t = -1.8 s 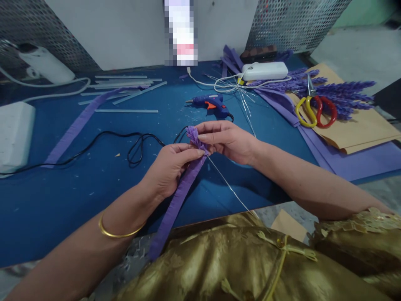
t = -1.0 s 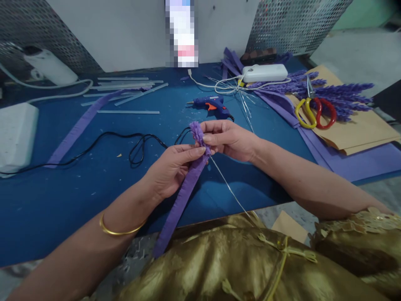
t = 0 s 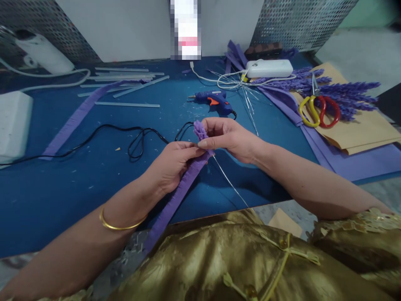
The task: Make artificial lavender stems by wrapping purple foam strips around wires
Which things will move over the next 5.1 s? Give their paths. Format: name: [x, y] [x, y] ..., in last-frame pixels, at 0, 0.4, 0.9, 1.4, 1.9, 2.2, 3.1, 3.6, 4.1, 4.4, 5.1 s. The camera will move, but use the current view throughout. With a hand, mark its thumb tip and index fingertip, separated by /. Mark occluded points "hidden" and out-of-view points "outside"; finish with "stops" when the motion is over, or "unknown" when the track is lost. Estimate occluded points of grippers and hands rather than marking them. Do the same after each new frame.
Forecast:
wire lavender stem with trailing purple foam strip: [206, 154] [206, 151] [205, 154] [203, 154] [203, 152] [202, 154] [185, 135] [185, 135] [185, 139] [185, 138] [181, 136]
left hand: [212, 151]/[208, 153] [209, 148]/[207, 151] [216, 152]/[213, 149] [216, 149]/[211, 149] [213, 147]/[213, 149] [214, 148]/[212, 151] [196, 126]/[195, 127] [192, 123]/[193, 129] [197, 128]/[191, 133] [196, 127]/[190, 128] [178, 109]/[184, 120]
right hand: [197, 146]/[208, 140] [193, 143]/[209, 138] [191, 142]/[209, 138] [192, 138]/[203, 138] [198, 137]/[199, 134] [196, 138]/[200, 136] [195, 141]/[200, 145] [194, 139]/[201, 146] [192, 141]/[200, 150] [193, 137]/[202, 145] [193, 137]/[200, 146]

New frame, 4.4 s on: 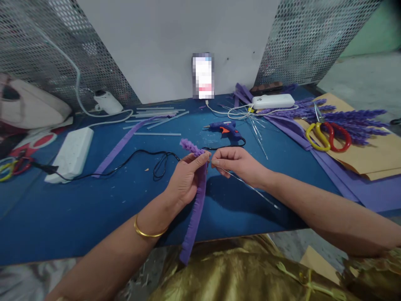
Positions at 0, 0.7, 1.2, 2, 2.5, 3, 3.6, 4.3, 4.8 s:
wire lavender stem with trailing purple foam strip: [204, 162] [201, 161] [201, 156] [200, 159] [205, 162] [203, 161] [188, 151] stops
blue hot glue gun: [226, 129] [226, 129] [226, 129] [226, 129] [226, 129] [228, 129] [246, 111] [221, 148] [222, 148]
left hand: [213, 154]/[207, 154] [200, 142]/[203, 148] [206, 145]/[206, 146] [209, 148]/[208, 152] [212, 152]/[214, 158] [208, 151]/[211, 155] [190, 141]/[194, 141] stops
right hand: [210, 162]/[217, 168] [210, 162]/[216, 169] [213, 159]/[216, 162] [222, 142]/[226, 147] [231, 135]/[234, 140] [237, 131]/[237, 133] [239, 122]/[237, 122] [216, 159]/[221, 151] [216, 158]/[222, 153]

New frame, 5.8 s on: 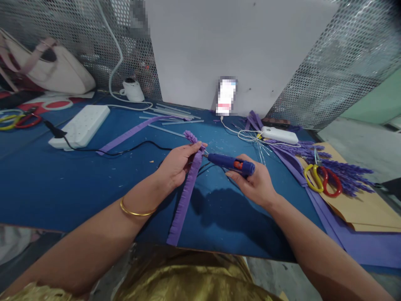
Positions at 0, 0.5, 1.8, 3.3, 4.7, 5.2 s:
wire lavender stem with trailing purple foam strip: [198, 155] [198, 154] [197, 154] [218, 171] [227, 184] [227, 183]
blue hot glue gun: [232, 163] [231, 164] [232, 168] [232, 148] stops
left hand: [206, 143]/[205, 145] [206, 143]/[205, 145] [203, 142]/[203, 145] [228, 166]/[226, 167] [231, 187]/[229, 188] [231, 186]/[228, 188]
right hand: [226, 171]/[233, 170] [225, 173]/[233, 171] [227, 177]/[232, 171] [233, 158]/[228, 156] [225, 177]/[226, 176] [219, 175]/[229, 175]

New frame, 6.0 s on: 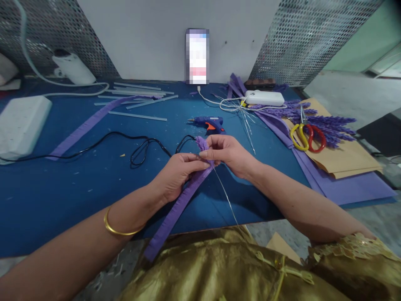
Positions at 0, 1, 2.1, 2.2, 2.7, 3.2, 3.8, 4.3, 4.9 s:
left hand: [214, 166]/[211, 167] [211, 163]/[211, 165] [214, 165]/[210, 164] [213, 165]/[209, 165] [212, 163]/[209, 163] [210, 160]/[208, 158] [211, 162]/[210, 164] stops
right hand: [197, 155]/[209, 153] [206, 152]/[210, 149] [200, 157]/[209, 154] [198, 158]/[209, 154] [201, 154]/[202, 152] [203, 153]/[200, 147] [205, 153]/[207, 151] [198, 157]/[210, 154] [198, 156]/[210, 155]

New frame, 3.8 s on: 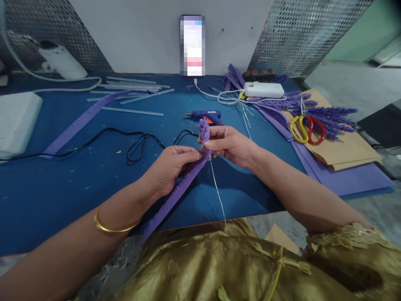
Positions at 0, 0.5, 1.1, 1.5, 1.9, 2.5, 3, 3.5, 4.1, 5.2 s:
wire lavender stem with trailing purple foam strip: [206, 155] [205, 158] [204, 158] [200, 155] [205, 155] [206, 156] [205, 155] [201, 154] [187, 140] [185, 142]
left hand: [208, 156]/[207, 159] [209, 158]/[209, 159] [211, 159]/[210, 160] [208, 153]/[207, 156] [211, 154]/[209, 156] [209, 155]/[207, 159] [208, 155]/[208, 158] [205, 153]/[204, 155] [192, 135]/[195, 138] [197, 137]/[194, 138]
right hand: [202, 147]/[204, 145] [194, 152]/[207, 148] [195, 151]/[207, 149] [198, 148]/[199, 144] [202, 144]/[202, 141] [200, 152]/[207, 147] [194, 149]/[207, 146] [191, 145]/[204, 143] [195, 151]/[198, 158] [196, 152]/[197, 159]

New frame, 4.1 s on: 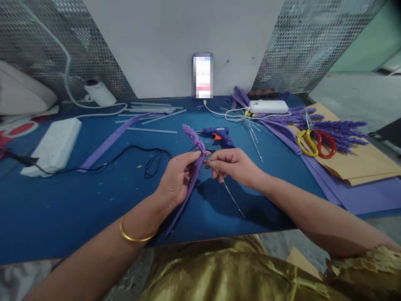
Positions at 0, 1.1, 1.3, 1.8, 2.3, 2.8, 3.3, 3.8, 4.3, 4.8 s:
wire lavender stem with trailing purple foam strip: [201, 156] [199, 158] [199, 158] [201, 159] [203, 161] [200, 157] [197, 156] [193, 154] [182, 147] [181, 147]
blue hot glue gun: [219, 135] [219, 135] [219, 135] [219, 135] [219, 135] [219, 135] [224, 132] [239, 115] [230, 133] [218, 149]
left hand: [205, 152]/[208, 154] [210, 153]/[207, 154] [208, 150]/[207, 152] [209, 151]/[207, 150] [213, 154]/[210, 155] [208, 150]/[205, 151] [206, 149]/[203, 151] [198, 144]/[197, 146] [188, 136]/[185, 140] [188, 136]/[185, 140]
right hand: [208, 166]/[210, 172] [209, 166]/[209, 172] [210, 166]/[209, 172] [205, 168]/[209, 172] [204, 170]/[210, 173] [225, 134]/[233, 140] [230, 136]/[234, 140] [233, 127]/[230, 126] [220, 148]/[220, 147] [210, 163]/[221, 161]

